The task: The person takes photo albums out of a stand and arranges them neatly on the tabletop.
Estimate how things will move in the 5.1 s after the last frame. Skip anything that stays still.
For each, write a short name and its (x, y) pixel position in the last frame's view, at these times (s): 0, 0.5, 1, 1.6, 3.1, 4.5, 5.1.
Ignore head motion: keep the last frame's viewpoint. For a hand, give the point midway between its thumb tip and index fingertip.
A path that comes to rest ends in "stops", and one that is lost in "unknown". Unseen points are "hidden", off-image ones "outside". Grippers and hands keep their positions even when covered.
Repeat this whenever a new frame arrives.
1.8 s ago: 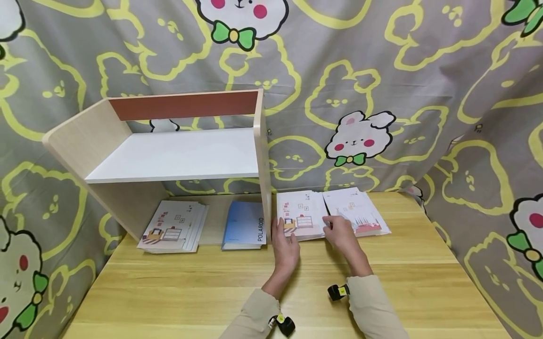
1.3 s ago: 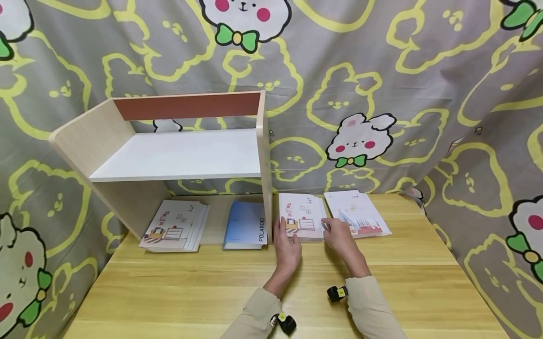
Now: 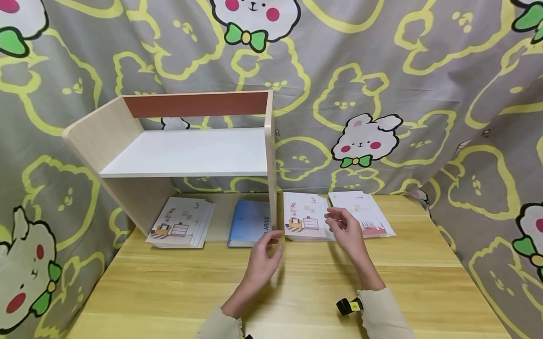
left hand: (283, 242) (263, 236) (245, 232) (229, 232) (231, 229) (233, 232) (231, 235)
right hand: (328, 215) (326, 226) (315, 231) (300, 235) (274, 244) (265, 242) (265, 243)

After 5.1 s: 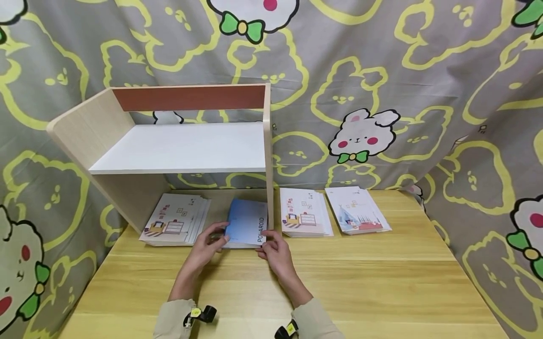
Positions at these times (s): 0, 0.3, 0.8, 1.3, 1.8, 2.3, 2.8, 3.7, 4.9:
stack of blue POLAROID photo albums: (246, 223) (244, 225) (242, 227) (241, 227) (238, 229) (240, 234) (242, 233) (242, 235) (263, 222)
left hand: (228, 232) (225, 234) (222, 237) (221, 240) (218, 245) (218, 251) (218, 250) (215, 253) (237, 241)
right hand: (262, 241) (260, 242) (258, 244) (258, 246) (258, 245) (260, 244) (263, 242) (266, 242) (292, 233)

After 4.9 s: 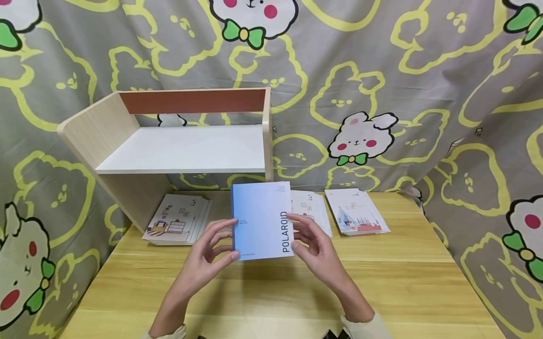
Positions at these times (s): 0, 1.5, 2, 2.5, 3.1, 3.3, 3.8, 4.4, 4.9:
stack of blue POLAROID photo albums: (262, 220) (293, 215) (299, 215) (307, 216) (314, 217) (317, 217) (325, 221) (338, 224) (347, 229)
left hand: (236, 239) (267, 233) (274, 232) (282, 233) (292, 234) (295, 234) (303, 237) (316, 240) (326, 244)
right hand: (290, 231) (323, 228) (330, 228) (337, 229) (347, 231) (350, 232) (356, 235) (371, 239) (381, 244)

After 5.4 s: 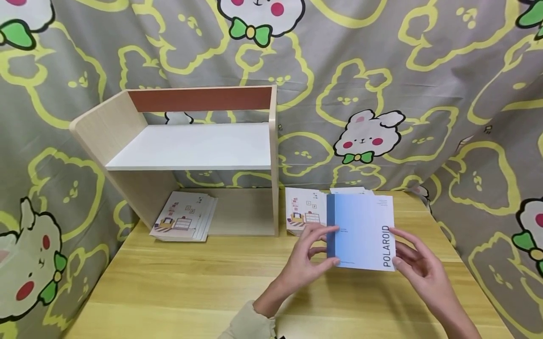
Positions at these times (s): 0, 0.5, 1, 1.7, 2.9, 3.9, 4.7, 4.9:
stack of blue POLAROID photo albums: (361, 232) (367, 235) (375, 241) (387, 247) (389, 256) (386, 259) stops
left hand: (341, 245) (349, 249) (359, 253) (370, 258) (374, 268) stops
right hand: (395, 246) (403, 250) (411, 254) (422, 259) (422, 264) (418, 269) stops

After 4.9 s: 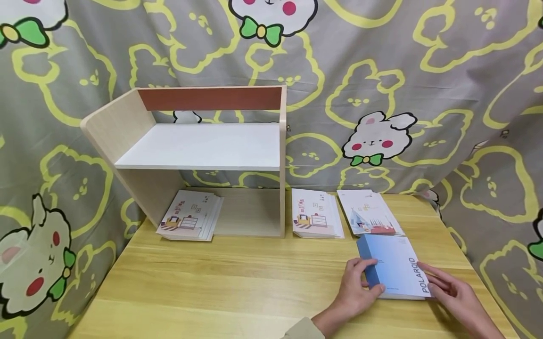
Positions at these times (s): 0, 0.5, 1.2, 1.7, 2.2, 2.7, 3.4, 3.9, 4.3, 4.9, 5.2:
left hand: (384, 276) (385, 277) (381, 277) (365, 268) (350, 261) (333, 255) (302, 244) (289, 240) (282, 237) (267, 232) (261, 232)
right hand: (424, 275) (423, 278) (430, 273) (422, 262) (409, 253) (394, 249) (370, 240) (361, 237) (352, 236) (340, 233) (333, 234)

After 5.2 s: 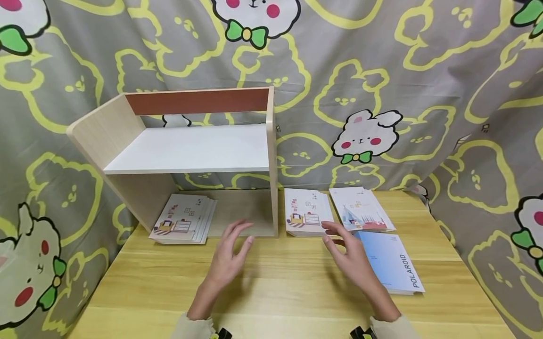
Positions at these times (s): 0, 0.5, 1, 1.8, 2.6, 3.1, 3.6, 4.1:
left hand: (253, 233) (240, 233) (231, 234) (217, 235) (202, 233) (192, 232) (184, 229) (174, 227)
right hand: (324, 231) (314, 232) (305, 233) (290, 233) (278, 236) (262, 238) (255, 236) (247, 236)

